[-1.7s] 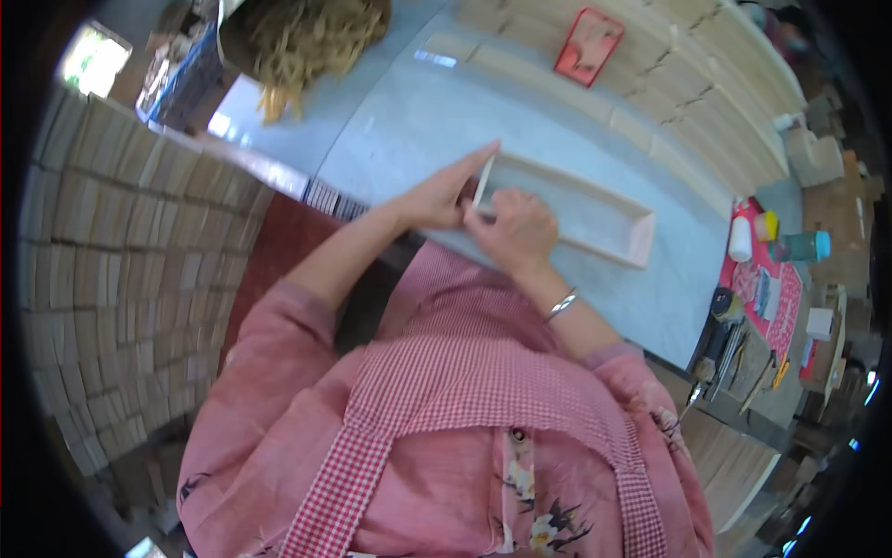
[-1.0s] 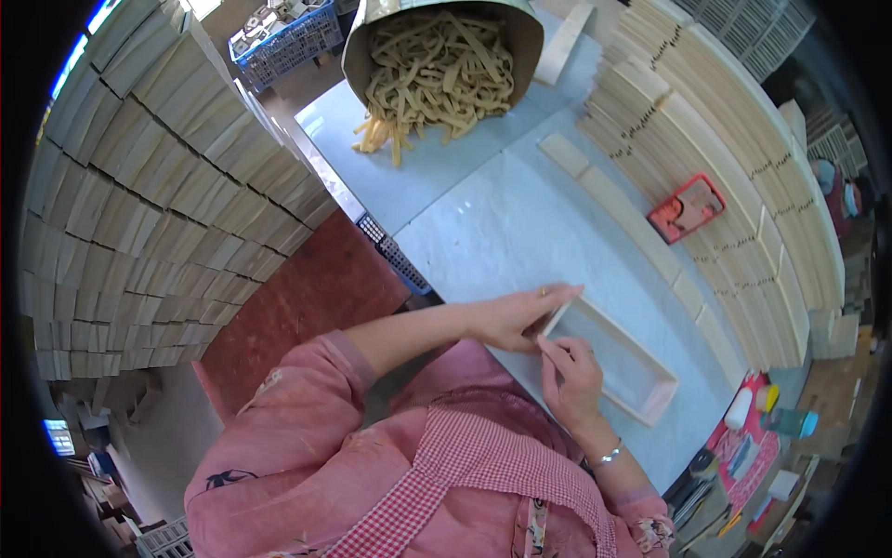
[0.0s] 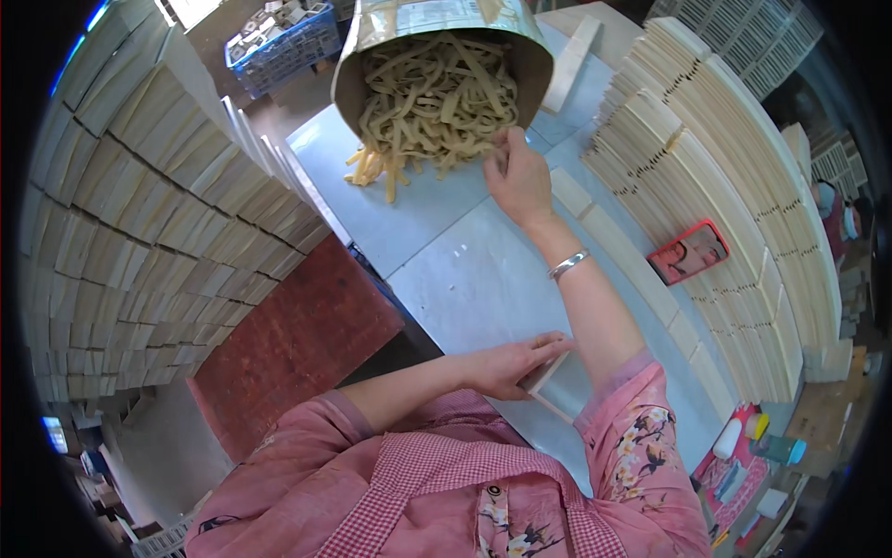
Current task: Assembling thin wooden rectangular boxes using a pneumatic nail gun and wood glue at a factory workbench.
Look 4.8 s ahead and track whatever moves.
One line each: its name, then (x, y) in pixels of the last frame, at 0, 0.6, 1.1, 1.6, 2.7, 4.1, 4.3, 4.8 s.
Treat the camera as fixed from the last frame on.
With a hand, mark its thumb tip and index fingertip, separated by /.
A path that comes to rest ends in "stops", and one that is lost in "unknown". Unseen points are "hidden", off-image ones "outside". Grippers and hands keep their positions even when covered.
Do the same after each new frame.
rectangular wooden box frame: (556, 384) (594, 393) (595, 390) (595, 393) (591, 388) (601, 403) stops
tan rubber band: (493, 148) (541, 243) (575, 323) (569, 328) hidden hidden hidden hidden
left hand: (522, 392)/(574, 342) (520, 381)/(565, 322) (520, 379)/(560, 306) (519, 385)/(558, 326) (509, 373)/(548, 315) (537, 357)/(537, 358) (535, 360)/(536, 361) (511, 354)/(520, 348)
right hand: (494, 161)/(492, 151) (601, 316)/(601, 306) (581, 333)/(580, 325) (571, 355)/(572, 354) (645, 431)/(657, 410) (545, 398)/(536, 387) (545, 399)/(535, 388) (533, 400)/(526, 387)

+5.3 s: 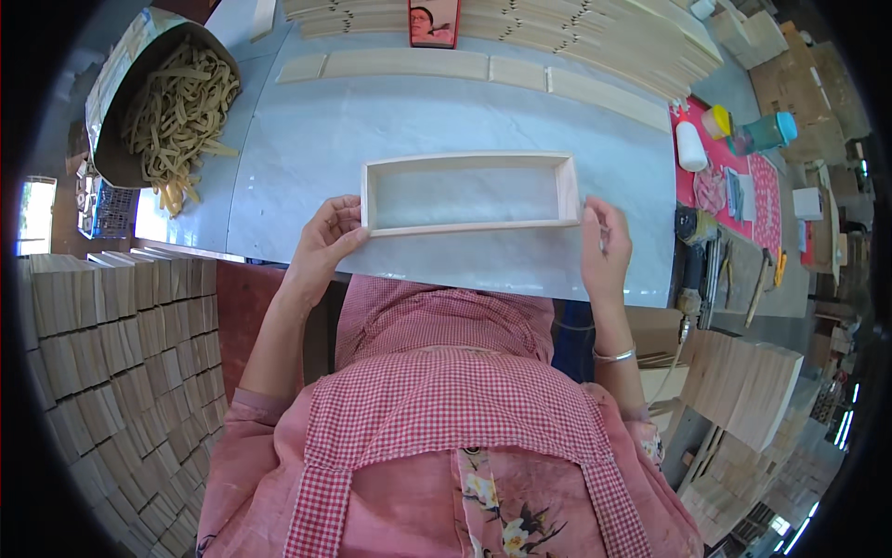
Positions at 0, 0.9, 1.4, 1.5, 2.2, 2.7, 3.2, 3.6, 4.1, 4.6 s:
rectangular wooden box frame: (470, 193) (466, 200) (463, 201) (459, 201) (456, 201) (456, 201) (456, 201) (450, 196) (440, 189) (445, 191)
white glue bottle with red nozzle: (690, 145) (690, 145) (690, 145) (690, 145) (690, 145) (691, 149) (701, 165) (543, 170) (435, 211) (429, 195)
left hand: (366, 235)/(364, 203) (343, 171)/(353, 186) (356, 151)/(366, 159) (357, 152)/(366, 159) (324, 231)/(333, 227) (296, 250)/(304, 268) (367, 245)/(344, 210) (389, 228)/(362, 196) stops
right hand: (586, 217)/(587, 202) (585, 180)/(570, 192) (574, 177)/(572, 198) (574, 178)/(572, 198) (579, 225)/(579, 216) (684, 153)/(700, 160) (699, 171)/(722, 170) (548, 180)/(578, 135) (446, 217)/(465, 170) (434, 204)/(454, 155)

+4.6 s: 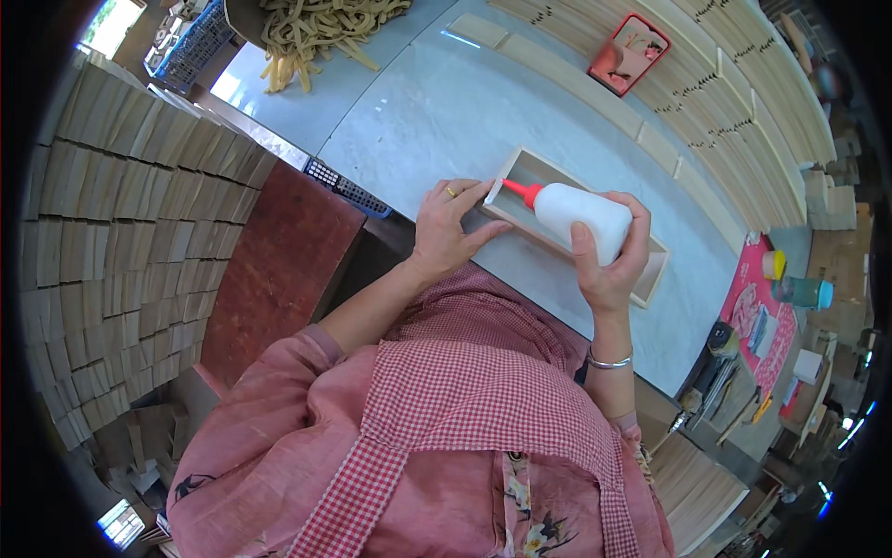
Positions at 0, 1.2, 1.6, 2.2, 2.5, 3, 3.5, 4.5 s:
white glue bottle with red nozzle: (578, 218) (583, 206) (596, 187) (656, 245) (680, 278) (702, 311) (693, 344) (573, 269)
right hand: (573, 226)/(609, 195) (574, 219)/(613, 190) (589, 198)/(628, 176) (647, 250)/(685, 239) (672, 279)/(705, 273) (695, 311)/(722, 310) (686, 346)/(712, 341) (563, 272)/(609, 251)

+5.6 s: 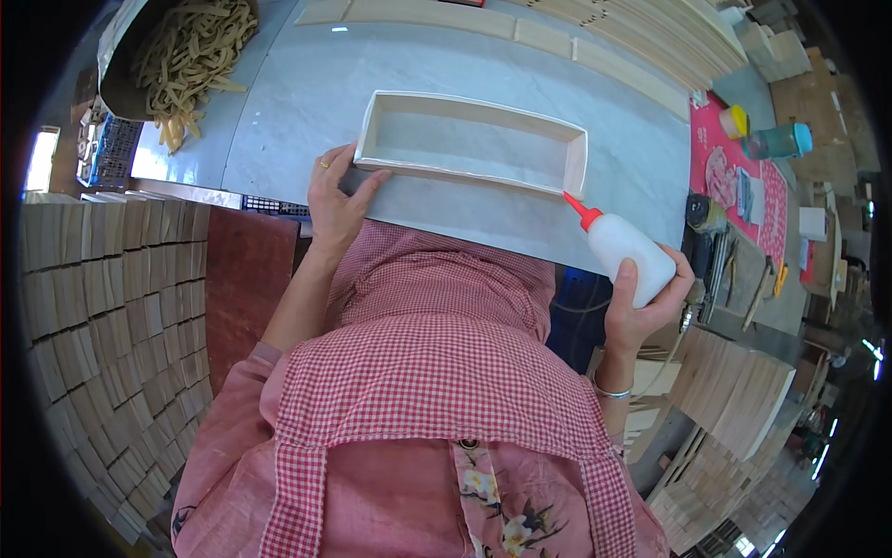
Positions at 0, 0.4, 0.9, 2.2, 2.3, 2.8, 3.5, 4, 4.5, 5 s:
rectangular wooden box frame: (472, 144) (470, 144) (460, 154) (499, 144) (498, 145) (450, 155) (427, 126) (438, 125) (464, 166) (464, 166)
white glue bottle with red nozzle: (627, 255) (648, 253) (716, 145) stops
thin rectangular wooden panel: hidden hidden hidden hidden hidden hidden (636, 371) (653, 379) (766, 291) (460, 148)
left hand: (386, 175)/(366, 141) (378, 175)/(360, 144) (368, 188)/(351, 155) (399, 179)/(383, 142) (397, 179)/(379, 142) (356, 186)/(343, 157) (328, 151)/(305, 136) (344, 152)/(323, 131) (338, 138)/(333, 98) (333, 149)/(347, 136)
right hand: (624, 263)/(660, 247) (656, 263)/(680, 254) (714, 150)/(726, 164) (393, 203)/(381, 157) (415, 202)/(413, 156) (711, 166)/(719, 165) (688, 354)/(686, 368) (631, 358)/(630, 385) (670, 317)/(718, 312) (532, 227)/(541, 153)

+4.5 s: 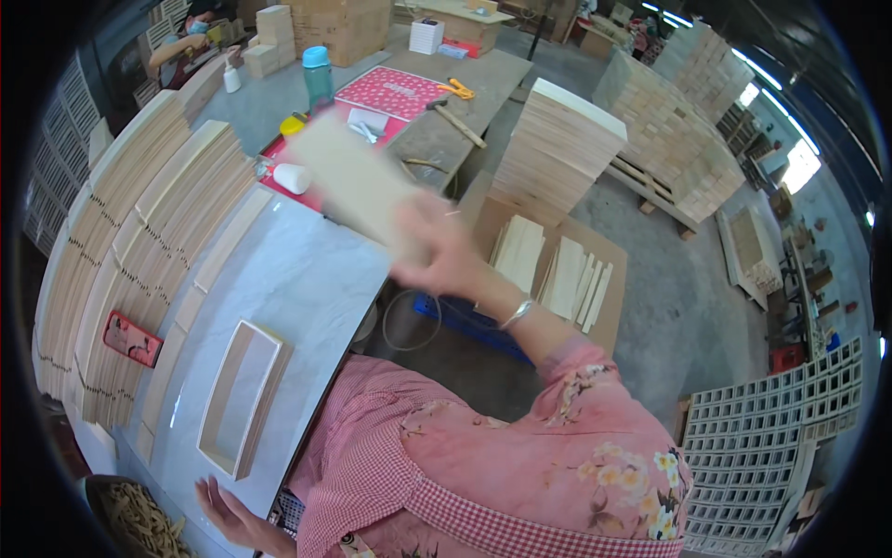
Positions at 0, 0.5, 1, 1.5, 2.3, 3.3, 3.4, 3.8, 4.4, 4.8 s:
rectangular wooden box frame: (243, 398) (243, 398) (243, 398) (243, 398) (243, 398) (261, 412) (263, 413) (270, 418) (277, 422) (270, 406)
thin rectangular wooden panel: (360, 181) (218, 437) (214, 428) (214, 414) (228, 419) (228, 414) (243, 400) (237, 403) (252, 402) (242, 386)
left hand: (218, 489)/(196, 479) (225, 495)/(220, 483) (256, 484)/(243, 481) (256, 478)/(244, 475) (249, 477)/(242, 478) (250, 480)/(243, 480) (249, 483)/(242, 482) (249, 484)/(241, 484) (249, 491)/(243, 492) (255, 484)/(245, 485)
right hand: (399, 273)/(398, 221) (285, 399)/(233, 383) (263, 367)/(214, 366) (270, 355)/(222, 352) (280, 370)/(234, 362) (265, 359)/(229, 348) (265, 339)/(237, 324) (300, 336)/(296, 335) unknown

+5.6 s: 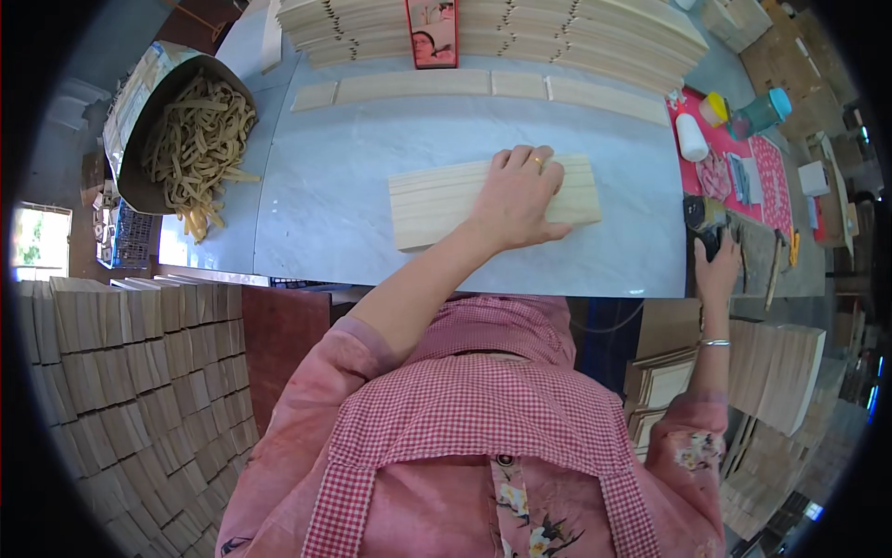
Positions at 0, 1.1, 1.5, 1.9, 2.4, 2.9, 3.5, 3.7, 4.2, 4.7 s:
rectangular wooden box frame: (421, 248) (432, 249) (424, 251) hidden hidden hidden (454, 227) stops
thin rectangular wooden panel: (488, 199) (495, 205) (490, 204) (502, 200) (527, 198) (526, 199) (543, 190) (537, 198) (525, 198) (526, 198)
yellow and black pneumatic nail gun: (709, 230) (664, 234) (660, 231) (662, 237) (642, 230) (639, 227) (623, 229) (604, 249) (543, 254) (550, 264)
left hand: (564, 218)/(550, 184) (571, 216)/(556, 182) (568, 222)/(555, 176) (444, 238)/(436, 192) (481, 232)/(472, 201) (483, 237)/(475, 201) (466, 248)/(458, 206) (465, 254)/(461, 210) stops
right hand: (698, 240)/(720, 222) (657, 256)/(663, 250) (652, 261)/(659, 259) (654, 262)/(660, 254) (637, 261)/(645, 248) (632, 256)/(641, 241) (607, 270)/(623, 253) (587, 283)/(600, 259) (537, 293)/(553, 272) (534, 303)/(550, 292)

